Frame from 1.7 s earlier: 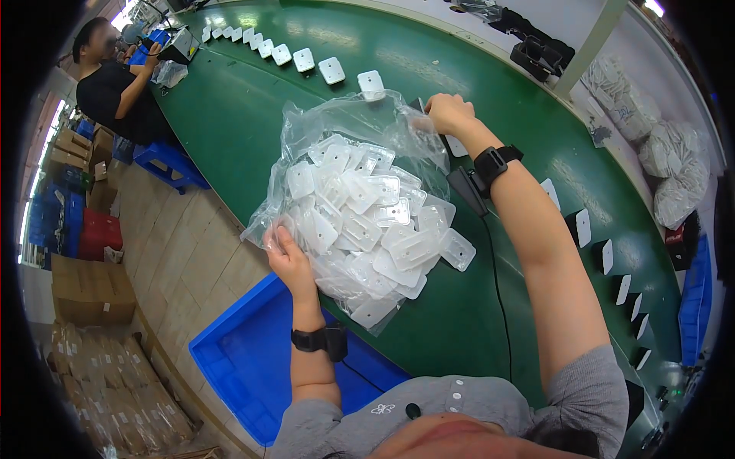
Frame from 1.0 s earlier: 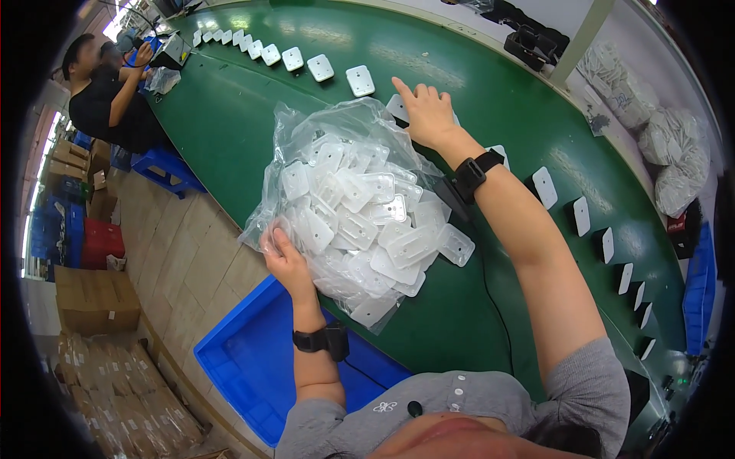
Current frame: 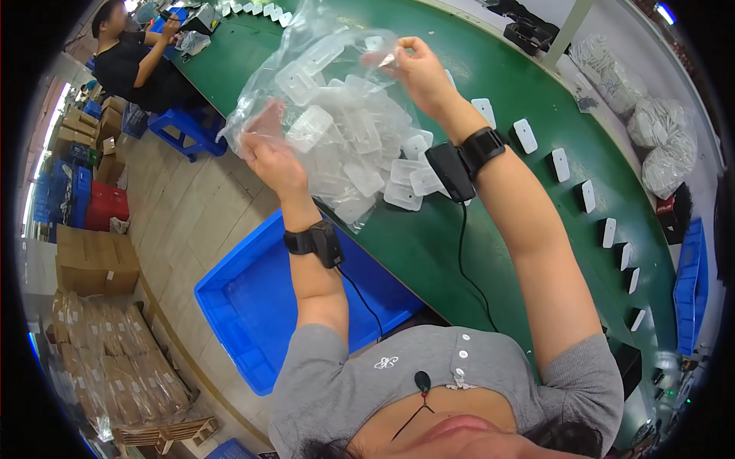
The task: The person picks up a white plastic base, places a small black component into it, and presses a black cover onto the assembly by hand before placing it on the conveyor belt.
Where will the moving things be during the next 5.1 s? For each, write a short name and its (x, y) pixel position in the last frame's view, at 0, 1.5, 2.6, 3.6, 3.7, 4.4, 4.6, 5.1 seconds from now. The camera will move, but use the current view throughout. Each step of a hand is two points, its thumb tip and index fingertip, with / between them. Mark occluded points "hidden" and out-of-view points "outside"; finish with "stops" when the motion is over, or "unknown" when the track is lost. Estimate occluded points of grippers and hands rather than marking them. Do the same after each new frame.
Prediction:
clear plastic bag: (327, 103) (385, 135) (413, 170) (330, 236) (342, 236) (351, 260) (312, 244) (238, 210)
pile of white plastic bases: (356, 143) (409, 202) (405, 180) stops
left hand: (254, 130)/(263, 118) (344, 167)/(334, 151) (381, 196)/(385, 197) (265, 222)/(257, 185) (268, 235)/(261, 197) (333, 279)/(344, 225) (315, 246)/(297, 229) (232, 212)/(223, 218)
right hand: (391, 53)/(389, 48) (420, 114)/(412, 109) (469, 120)/(481, 91) (338, 164)/(326, 152) (327, 188)/(311, 173) (350, 236)/(319, 222) (346, 277)/(307, 262) (586, 272)/(581, 266)

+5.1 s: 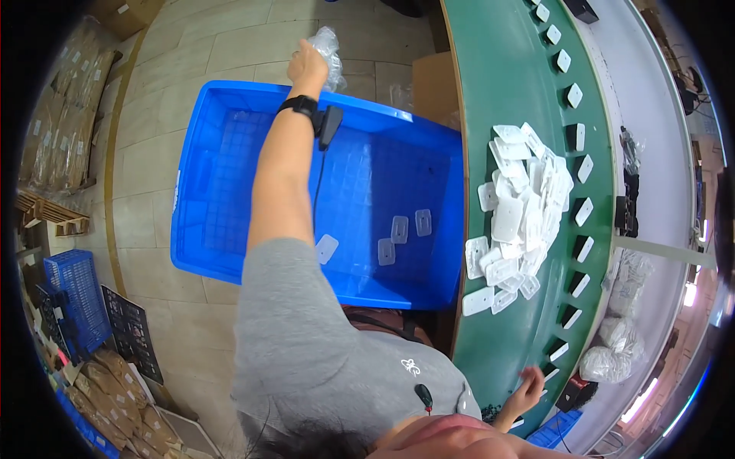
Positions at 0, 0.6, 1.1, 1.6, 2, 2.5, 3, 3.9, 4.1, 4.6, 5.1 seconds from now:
white plastic base: (478, 301) (478, 301) (478, 301) (469, 306) (485, 345) (498, 370) (497, 380) (506, 385) (506, 385) (507, 383) (502, 392)
left hand: (320, 53)/(303, 48) (437, 69)/(435, 67) (473, 164)/(479, 152) (438, 319)/(464, 299) (476, 334)/(480, 331) (484, 362)/(504, 362) (498, 366)/(499, 362) (501, 374)/(494, 373) (500, 375)/(495, 374) (500, 378)/(499, 375) (499, 381)/(495, 380)
right hand: (531, 373)/(531, 367) (514, 414)/(511, 409) (501, 405)/(502, 397) (477, 397)/(482, 389) (477, 421)/(482, 419) (500, 378)/(508, 376) (511, 397)/(512, 393) (498, 385)/(498, 386) (498, 384)/(497, 389) (497, 379)/(492, 383) (495, 387)/(494, 389)

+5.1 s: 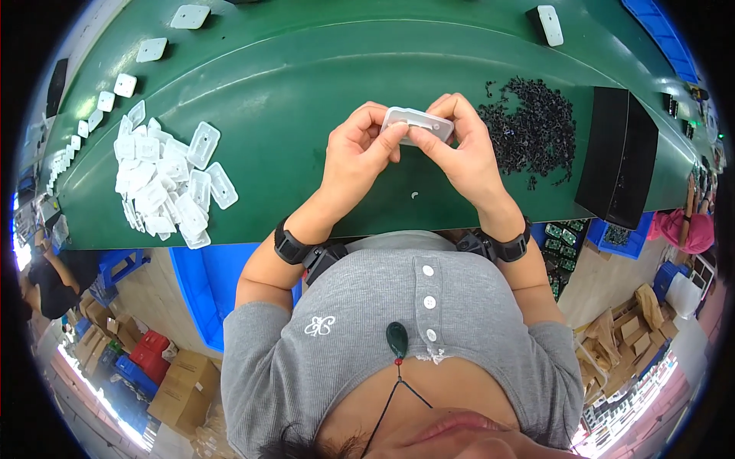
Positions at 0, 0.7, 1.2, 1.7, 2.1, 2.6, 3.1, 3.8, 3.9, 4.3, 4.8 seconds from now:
assembled black and white unit: (547, 25) (537, 22) outside outside stops
white plastic base: (418, 125) (345, 101) (349, 101) (340, 95) (343, 103) (363, 144) (330, 213) hidden hidden hidden hidden
small black component: hidden (329, 106) (330, 103) (316, 86) (322, 90) (340, 118) (358, 147) hidden hidden hidden hidden
black cover with circuit board: hidden hidden hidden (526, 263) (505, 261) (514, 278) (420, 230) (341, 194) (338, 192) (333, 191) (356, 172)
left hand: (399, 123)/(402, 127) (314, 87)/(323, 84) (328, 98)/(315, 73) (338, 103)/(316, 61) (333, 109)/(327, 75) (338, 139)/(339, 106) (345, 165)/(336, 136) (325, 177)/(342, 149) (323, 177)/(344, 150) (333, 189)/(348, 156) (353, 157)/(349, 132)
right hand: (413, 130)/(429, 123) (530, 35)/(553, 14) (513, 12)/outside (667, 282)/(672, 289) (481, 263)/(505, 249) (507, 261)/(520, 259) (438, 187)/(439, 162) (393, 169)/(373, 145) (391, 168)/(368, 145) (397, 168)/(367, 151) (387, 148)/(385, 104)

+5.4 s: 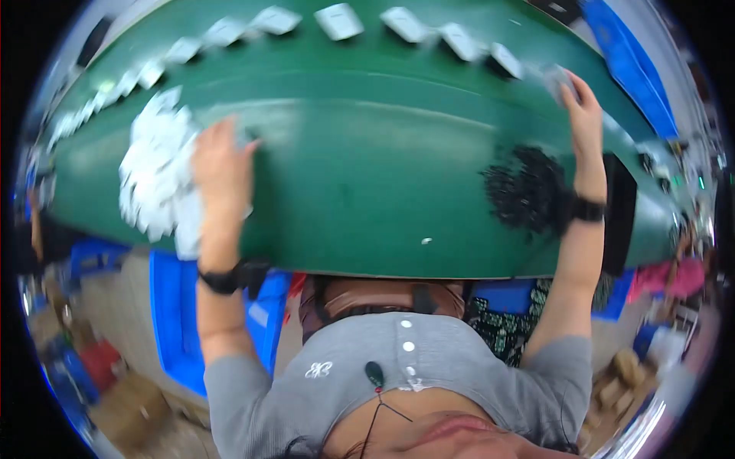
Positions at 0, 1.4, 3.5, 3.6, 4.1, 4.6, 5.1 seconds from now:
white plastic base: (559, 83) (535, 68) stops
black cover with circuit board: (554, 88) (524, 72) stops
white plastic base: hidden (405, 197) (335, 166) (343, 171) (352, 172) (374, 197) (385, 202)
small black component: hidden (465, 160) (324, 158) (327, 159) (342, 164) (367, 188) (379, 193)
black cover with circuit board: hidden hidden (535, 294) (528, 292) (542, 289) (439, 245) (412, 221)
left hand: (248, 146)/(232, 118) (391, 194)/(401, 183) (328, 140)/(318, 123) (342, 157)/(322, 125) (346, 174)/(338, 139) (360, 197)/(367, 169) (361, 203)/(376, 182)
right hand: (562, 84)/(562, 71) (474, 163)/(474, 156) (550, 290)/(550, 299) (537, 284)/(541, 293) (537, 286)/(539, 286) (435, 265)/(457, 250) (419, 240)/(425, 220)

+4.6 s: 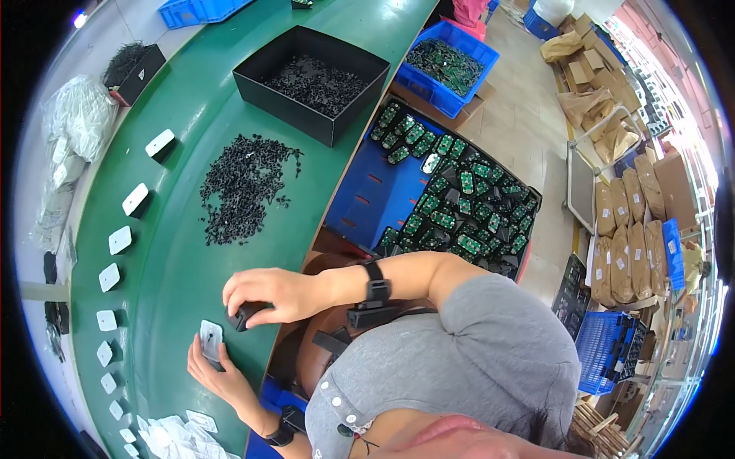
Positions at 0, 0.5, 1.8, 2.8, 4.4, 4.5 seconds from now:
white plastic base: (211, 342) (217, 335) (222, 330) hidden (188, 103) (188, 103)
small black component: (211, 340) (216, 333) (224, 324) hidden hidden hidden
black cover with circuit board: (247, 313) (243, 314) (202, 279) (220, 328) (190, 114) (190, 114)
white plastic base: (202, 421) (202, 421) (202, 421) (202, 421) (198, 391) (197, 390)
left hand: (218, 346)/(195, 336) (221, 348)/(205, 334) (225, 356)/(200, 342) (232, 356)/(212, 336) (207, 389)/(180, 386) (206, 388)/(179, 384)
right hand: (259, 325)/(239, 310) (258, 315)/(238, 308) (218, 279)/(200, 271) (239, 322)/(216, 329) (187, 88)/(187, 86) (187, 83)/(187, 80)

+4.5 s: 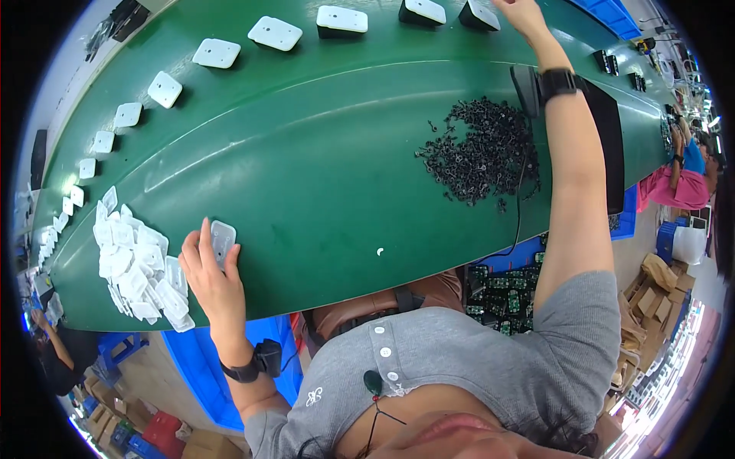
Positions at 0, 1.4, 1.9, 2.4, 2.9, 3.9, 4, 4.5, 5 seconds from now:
white plastic base: (483, 11) (465, 17) (465, 17) (465, 17) (465, 17) (465, 17) (465, 17) (465, 17) hidden
black cover with circuit board: (472, 18) (455, 24) (455, 24) (455, 24) (455, 24) (455, 24) (455, 24) (455, 24) hidden
white plastic base: (220, 242) (318, 231) (345, 262) (338, 245) (340, 245) (266, 207) (263, 210) (282, 216) (353, 227)
small black component: hidden (368, 216) (353, 237) (346, 244) (313, 229) (264, 206) (261, 206) (285, 214) (353, 223)
black cover with circuit board: hidden hidden hidden hidden hidden (544, 231) (544, 231) (542, 230) (430, 268)
left hand: (232, 246)/(206, 220) (319, 230)/(309, 207) (347, 250)/(339, 237) (330, 245)/(321, 223) (330, 253)/(330, 251) (249, 193)/(251, 189) (250, 186)/(248, 179) (296, 218)/(269, 186) (344, 236)/(348, 206)
right hand: outside (375, 213)/(372, 205) (365, 236)/(364, 233) (358, 247)/(366, 244) (345, 251)/(354, 248) (591, 233)/(582, 235) (566, 217)/(560, 228) (543, 227)/(543, 219) (433, 282)/(439, 265)

